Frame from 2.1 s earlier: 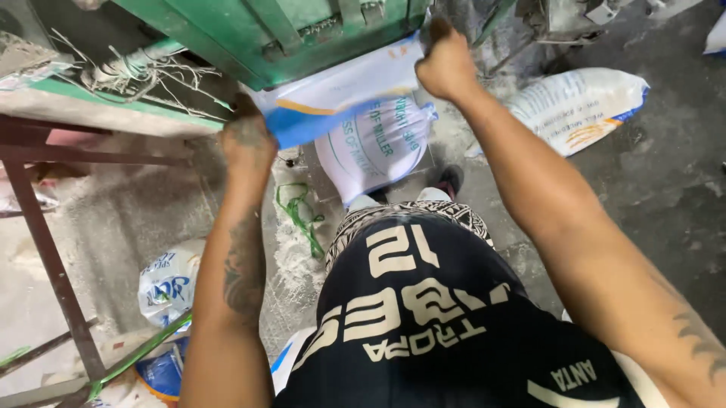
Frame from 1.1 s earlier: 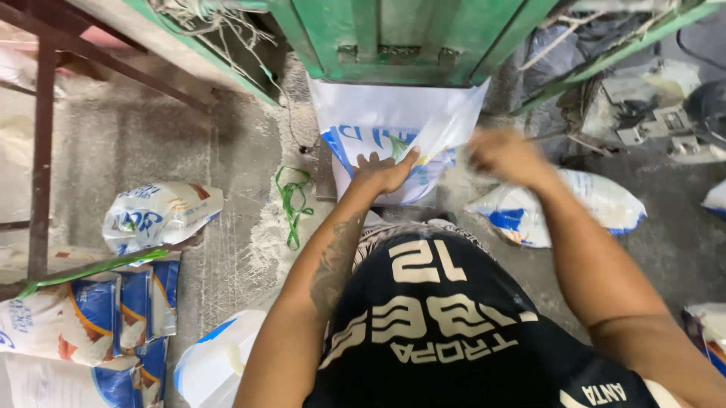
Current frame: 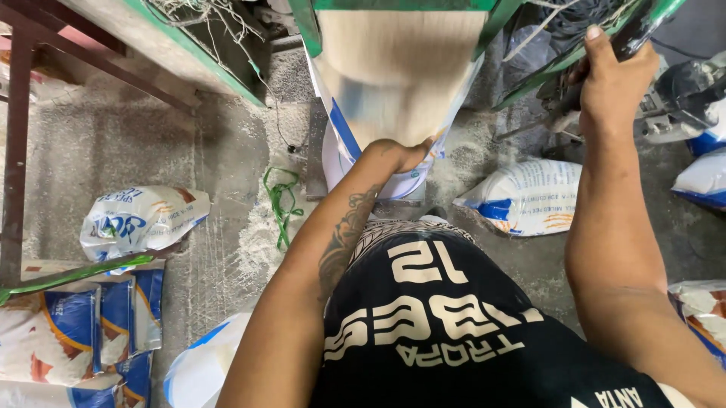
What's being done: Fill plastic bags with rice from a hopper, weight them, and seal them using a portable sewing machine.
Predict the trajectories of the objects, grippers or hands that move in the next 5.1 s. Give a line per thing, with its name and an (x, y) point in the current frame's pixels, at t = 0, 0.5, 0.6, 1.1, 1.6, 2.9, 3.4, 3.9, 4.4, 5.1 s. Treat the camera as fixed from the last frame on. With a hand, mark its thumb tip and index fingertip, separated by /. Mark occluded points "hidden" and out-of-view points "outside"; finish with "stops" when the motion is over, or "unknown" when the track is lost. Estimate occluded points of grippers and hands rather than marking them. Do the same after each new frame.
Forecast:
white and blue plastic rice bag: (391, 119) (409, 146) (410, 149) (414, 126) (416, 138) (431, 164) (446, 170) (472, 172) (460, 167) (395, 167)
green metal lever handle: (630, 40) (603, 24) (602, 31) (667, 85) (599, 18) (600, 67) hidden hidden hidden hidden
left hand: (433, 138)/(420, 132) (449, 179)/(432, 175) (451, 177)/(429, 180) (444, 176)/(424, 193) (443, 177)/(421, 194) (463, 203)/(445, 205) (345, 112)/(344, 94) (368, 127)/(364, 125) (359, 117)/(346, 130) (324, 173)/(302, 126)
right hand: (591, 36)/(596, 46) outside outside (609, 93)/(609, 116) (576, 5)/(580, 14) (575, 60)/(576, 58) (569, 111)/(542, 94) (574, 140)/(574, 133) (570, 127)/(571, 120) (494, 168)/(529, 96)

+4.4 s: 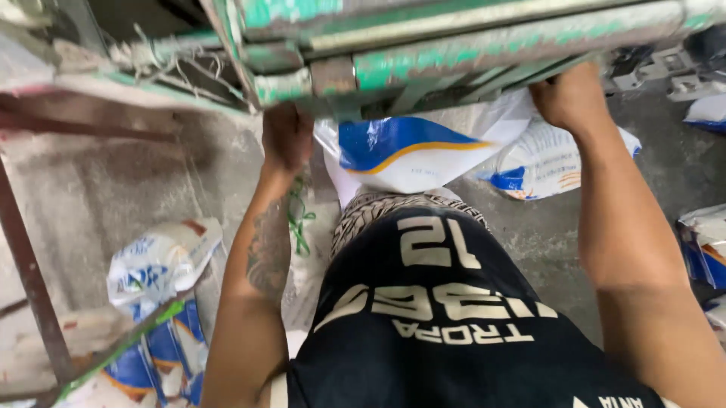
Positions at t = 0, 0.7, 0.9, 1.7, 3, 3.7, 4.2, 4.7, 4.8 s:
white and blue plastic rice bag: (414, 147) (336, 167) (336, 167) (336, 167) (336, 167) (336, 167) (326, 176) (388, 214) (397, 221)
left hand: (306, 113)/(298, 128) (278, 182)/(247, 136) (282, 186)/(247, 166) (294, 186)/(302, 185) (347, 46)/(380, 34) (324, 148)/(381, 137) (233, 151)/(220, 168) (275, 251)/(260, 260) (284, 269)/(271, 264)
right hand: (527, 77)/(528, 68) (449, 141)/(470, 55) (484, 90)/(533, 17) (371, 136)/(366, 133) (434, 46)/(410, 41) (362, 178)/(347, 139) (407, 116)/(428, 115) (505, 230)/(509, 229) (530, 247)/(535, 237)

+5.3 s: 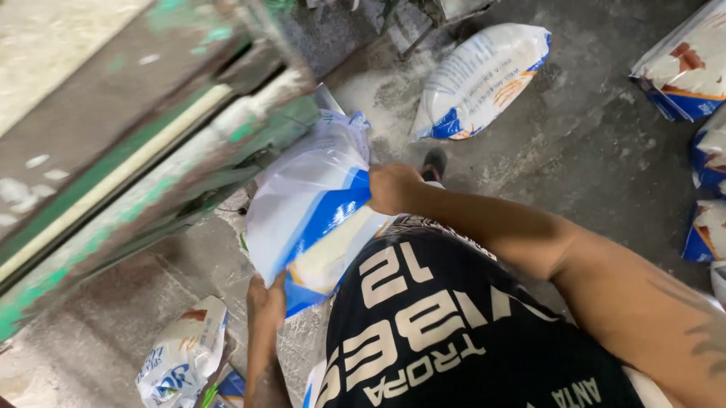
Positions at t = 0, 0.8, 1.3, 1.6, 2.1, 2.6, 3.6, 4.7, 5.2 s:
white and blue plastic rice bag: (318, 218) (436, 100) (445, 29) (434, 17) outside (402, 17) (398, 46) (438, 9) (442, 1)
portable bag sewing machine: (442, 11) (442, 11) (442, 11) (442, 11) (442, 11) (442, 11) outside outside outside
left hand: (285, 277)/(275, 272) (382, 180)/(375, 166) (371, 80)/(366, 91) (351, 65)/(346, 80) (431, 25)/(416, 43) (470, 46)/(468, 11) (425, 41)/(428, 38) (443, 30)/(444, 26) (447, 42)/(437, 15)
right hand: (375, 194)/(380, 179) (499, 94)/(489, 81) (501, 17)/(506, 20) (497, 7)/(500, 9) outside (471, 38)/(464, 34) outside outside outside

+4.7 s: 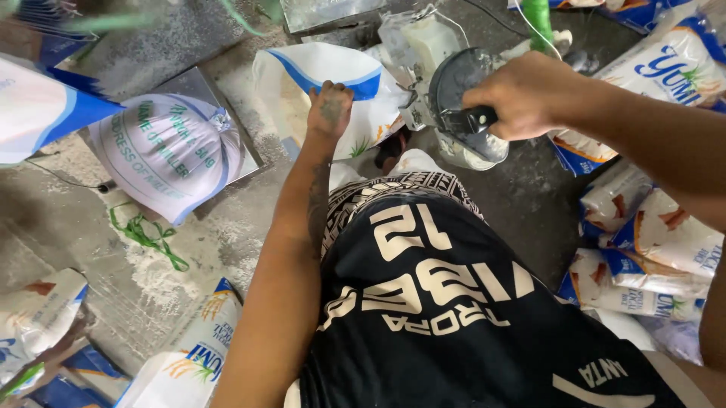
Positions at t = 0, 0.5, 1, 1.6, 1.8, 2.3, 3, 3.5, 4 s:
white and blue plastic rice bag: (329, 102) (328, 101) (343, 100) (348, 101) (348, 103) (346, 101) (337, 120) (373, 113) (371, 109)
portable bag sewing machine: (454, 100) (434, 102) (422, 99) (400, 109) (394, 112) (378, 120) (323, 145) (276, 159) (282, 109)
left hand: (345, 106)/(347, 101) (346, 122)/(336, 94) (321, 136)/(302, 83) (324, 115)/(316, 100) (317, 111)/(317, 103) (330, 103)/(332, 96) (321, 103)/(322, 101) (330, 167)/(326, 163) (344, 100)/(317, 90)
right hand: (502, 122)/(469, 105) (468, 116)/(449, 102) (456, 111)/(444, 103) (445, 118)/(428, 93) (444, 119)/(430, 93) (433, 131)/(426, 103) (399, 137)/(393, 114) (336, 82)/(328, 58) (335, 23)/(335, 6)

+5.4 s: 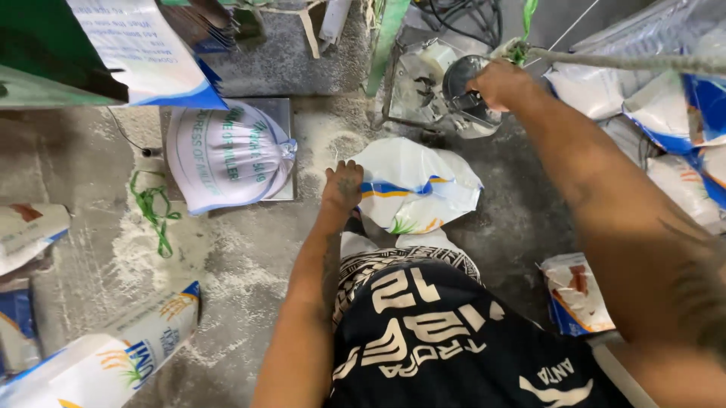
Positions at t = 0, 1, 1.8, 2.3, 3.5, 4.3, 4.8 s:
white and blue plastic rice bag: (414, 187) (348, 188) (339, 201) (390, 225) outside hidden hidden
portable bag sewing machine: (456, 88) (446, 99) stops
left hand: (356, 190)/(356, 176) (306, 169)/(282, 171) (292, 217)/(293, 208) (385, 202)/(378, 207) (324, 189)/(323, 179) (307, 243)/(304, 247) (328, 278)/(325, 282)
right hand: (492, 96)/(467, 90) (391, 218)/(394, 226) (351, 238)/(368, 246) (421, 278)/(417, 273) (466, 301)/(460, 313) (447, 192)/(452, 192) (312, 146)/(315, 138)

